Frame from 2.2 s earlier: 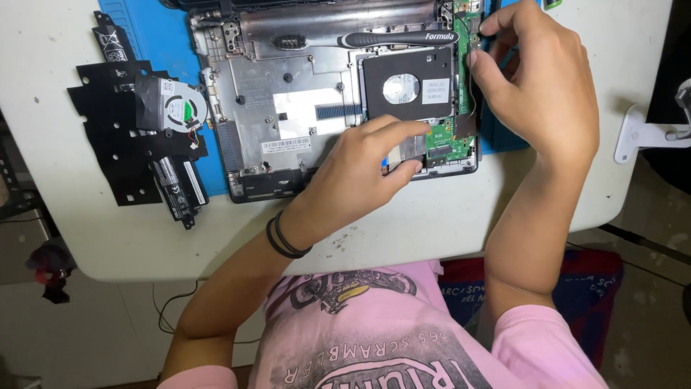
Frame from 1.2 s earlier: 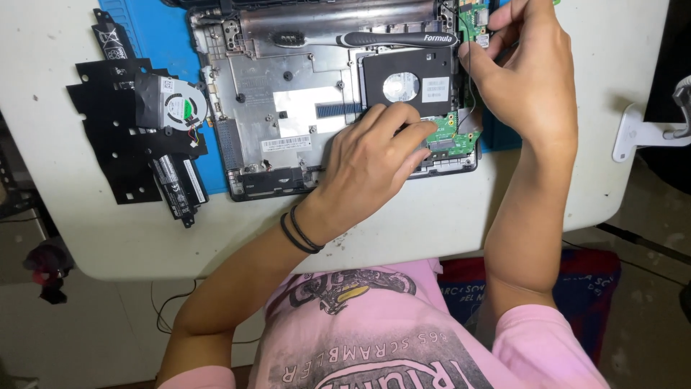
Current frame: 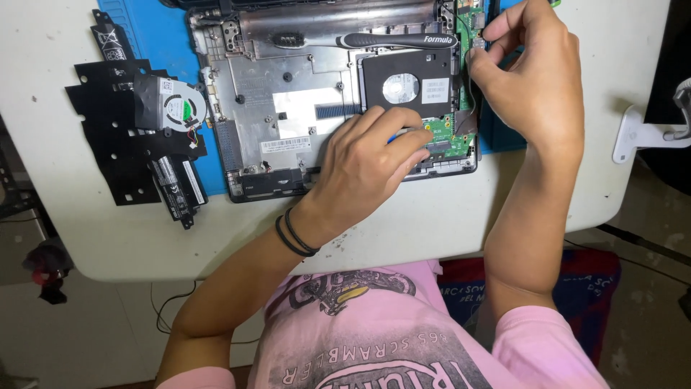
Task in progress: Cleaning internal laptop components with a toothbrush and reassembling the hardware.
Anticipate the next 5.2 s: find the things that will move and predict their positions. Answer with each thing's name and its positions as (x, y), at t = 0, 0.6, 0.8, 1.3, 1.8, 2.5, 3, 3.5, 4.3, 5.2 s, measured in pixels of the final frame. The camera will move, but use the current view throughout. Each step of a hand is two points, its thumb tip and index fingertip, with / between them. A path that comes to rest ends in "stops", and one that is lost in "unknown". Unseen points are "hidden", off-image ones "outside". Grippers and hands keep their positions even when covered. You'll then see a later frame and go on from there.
green circuit board: (463, 110) (473, 113) (475, 112) (478, 104) (493, 99) (490, 104) (486, 104) (478, 104) (449, 95) (422, 135)
left hand: (425, 149)/(426, 140) (434, 146)/(431, 134) (434, 146)/(431, 135) (428, 149)/(430, 135) (429, 146)/(432, 135) (434, 151)/(435, 139) (420, 154)/(428, 141) (407, 148)/(413, 144) (371, 142)/(360, 136) (367, 118)/(358, 113)
right hand: (482, 55)/(494, 39) (485, 56)/(491, 17) (476, 42)/(488, 19) (474, 25)/(486, 20) (492, 30)/(500, 37) (474, 36)/(492, 44) (483, 38)/(494, 45) (484, 38)/(496, 50) (479, 28)/(474, 12) (449, 52)/(445, 35)

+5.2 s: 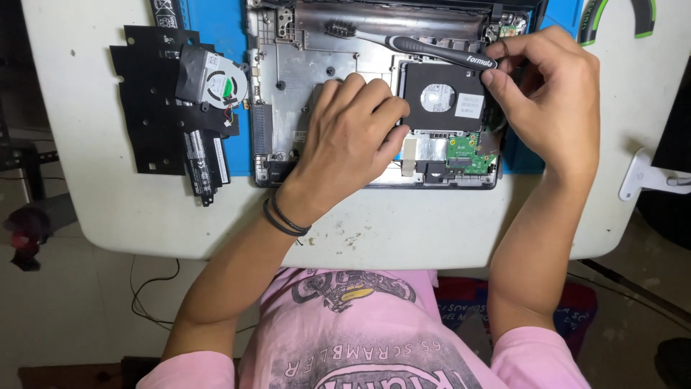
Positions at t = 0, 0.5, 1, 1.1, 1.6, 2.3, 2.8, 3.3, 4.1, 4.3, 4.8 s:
black and white toothbrush: (411, 45) (411, 45) (411, 45) (411, 45) (410, 45) (432, 33) (457, 31) (372, 23) (398, 41) (391, 48) (434, 34)
laptop cooling fan: (215, 80) (215, 80) (215, 80) (215, 80) (225, 79) (239, 78) (194, 63) (313, 55) (270, 12) (273, 12) (297, 20)
left hand: (404, 122)/(398, 115) (403, 123)/(399, 120) (397, 120)/(386, 119) (392, 117)/(380, 117) (270, 53)/outside (251, 77)/(216, 40) (167, 33)/(164, 20) (316, 60)/(293, 8) (275, 28)/(279, 21) (280, 31)/(283, 21) (296, 39)/(300, 22)
right hand: (489, 71)/(489, 53) (491, 75)/(491, 53) (508, 62)/(497, 53) (527, 51)/(510, 43) (439, 60)/(440, 38) (455, 41)/(451, 40) (473, 46)/(468, 40) (329, 70)/(340, 62) (420, 46)/(396, 34) (417, 48)/(397, 44) (460, 36)/(441, 45)

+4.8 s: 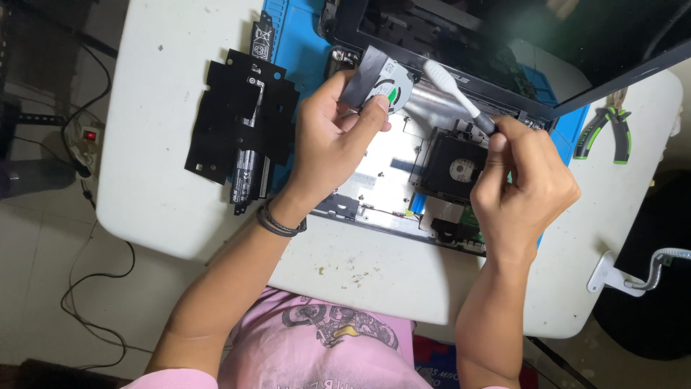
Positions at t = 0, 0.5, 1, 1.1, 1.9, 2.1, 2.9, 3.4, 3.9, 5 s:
black and white toothbrush: (485, 124) (445, 134) (453, 132) (459, 136) (466, 130) (461, 131) (446, 139) (462, 135) (489, 130) (482, 132)
laptop cooling fan: (381, 83) (385, 84) (375, 84) (371, 82) (372, 86) (374, 86) (389, 96) (403, 108) (398, 106) (395, 106)
left hand: (383, 100)/(385, 86) (388, 107)/(390, 97) (384, 100)/(379, 94) (380, 96)/(377, 92) (384, 101)/(374, 93) (383, 101)/(379, 92) (391, 119)/(394, 98) (403, 130)/(406, 114) (407, 124)/(403, 120) (403, 123)/(399, 114)
right hand: (510, 133)/(491, 135) (470, 141)/(458, 141) (478, 138)/(464, 140) (486, 140)/(470, 145) (490, 136)/(473, 137) (485, 138)/(469, 138) (471, 141)/(461, 140) (498, 154)/(474, 140) (515, 126)/(503, 145) (506, 130)/(494, 146)

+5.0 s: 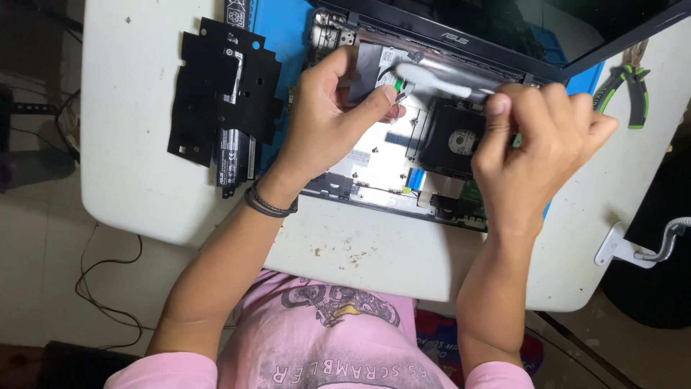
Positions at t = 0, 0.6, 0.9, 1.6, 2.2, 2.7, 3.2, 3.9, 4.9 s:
black and white toothbrush: (482, 97) (499, 108) (497, 112) (432, 166) (463, 129) (492, 94) (474, 97) (467, 101) (466, 103)
laptop cooling fan: (383, 72) (417, 108) (426, 109) (425, 87) (409, 66) (401, 59) (404, 61) (396, 57) (380, 53)
left hand: (393, 91)/(388, 81) (366, 106)/(419, 89) (401, 115)/(414, 55) (405, 106)/(398, 40) (390, 87)/(390, 71) (383, 80)/(374, 80) (385, 81)/(366, 96) (380, 76)/(385, 50) (371, 71)/(360, 69)
right hand: (508, 94)/(496, 114) (432, 121)/(449, 130) (442, 116)/(444, 109) (457, 111)/(452, 107) (446, 142)/(466, 107) (504, 101)/(504, 96) (488, 103)/(489, 98) (480, 106)/(478, 108) (476, 107)/(479, 106)

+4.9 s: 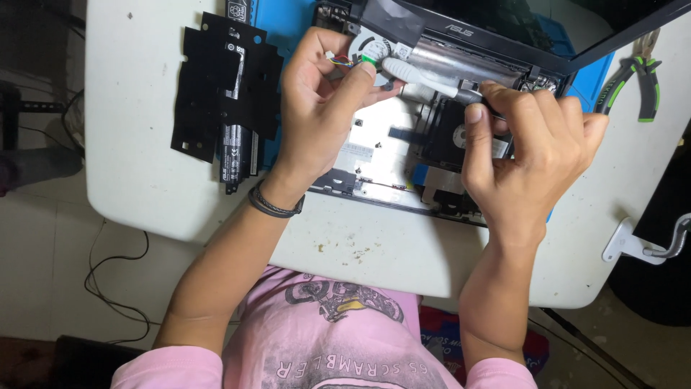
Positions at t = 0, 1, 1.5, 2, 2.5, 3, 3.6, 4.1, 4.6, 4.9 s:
black and white toothbrush: (469, 96) (507, 89) (478, 96) (459, 103) (559, 98) (517, 117) (502, 121) (505, 118) (481, 114) (495, 113)
laptop cooling fan: (381, 46) (384, 57) (406, 76) (379, 47) (412, 67) (416, 87) (417, 88) (413, 87) (418, 94) (412, 89)
left hand: (371, 65)/(360, 63) (383, 79)/(381, 62) (402, 87)/(408, 74) (374, 63)/(383, 51) (392, 78)/(401, 56) (375, 79)/(413, 68) (379, 83)/(416, 71) (373, 80)/(414, 73) (387, 80)/(418, 77) (380, 72)/(414, 68)
right hand: (479, 101)/(482, 100) (493, 93)/(501, 88) (469, 112)/(465, 96) (477, 99)/(482, 118) (576, 97)/(559, 120) (544, 108)/(538, 131) (539, 110)/(535, 131) (539, 107)/(536, 130) (505, 102)/(506, 127) (527, 101)/(522, 126)

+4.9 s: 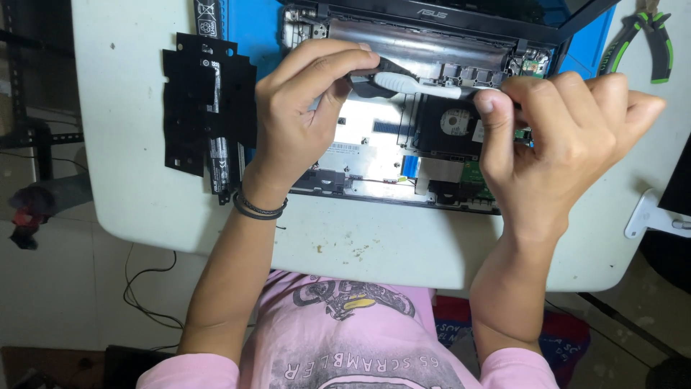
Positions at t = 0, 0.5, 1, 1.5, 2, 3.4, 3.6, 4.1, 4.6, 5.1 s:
black and white toothbrush: (471, 94) (454, 97) (450, 96) (469, 91) (465, 95) (462, 78) (492, 72) (481, 85) (423, 98) (416, 93)
laptop cooling fan: (378, 80) (383, 81) (382, 76) (373, 77) (370, 77) (400, 90) (406, 98) (378, 103) (317, 43) (336, 45)
left hand: (344, 67)/(375, 58) (348, 73)/(380, 64) (349, 67)/(373, 58) (338, 68)/(366, 61) (342, 69)/(364, 61) (366, 77)/(386, 73) (368, 101)/(400, 89) (368, 87)/(389, 72) (289, 39)/(297, 8) (332, 58)/(326, 3)
right hand: (500, 78)/(502, 105) (474, 84)/(481, 103) (470, 79)/(476, 108) (492, 74)/(501, 107) (487, 78)/(494, 106) (423, 102)/(433, 77) (428, 95)/(432, 73) (477, 107)/(448, 72) (445, 114)/(431, 90) (439, 113)/(427, 88)

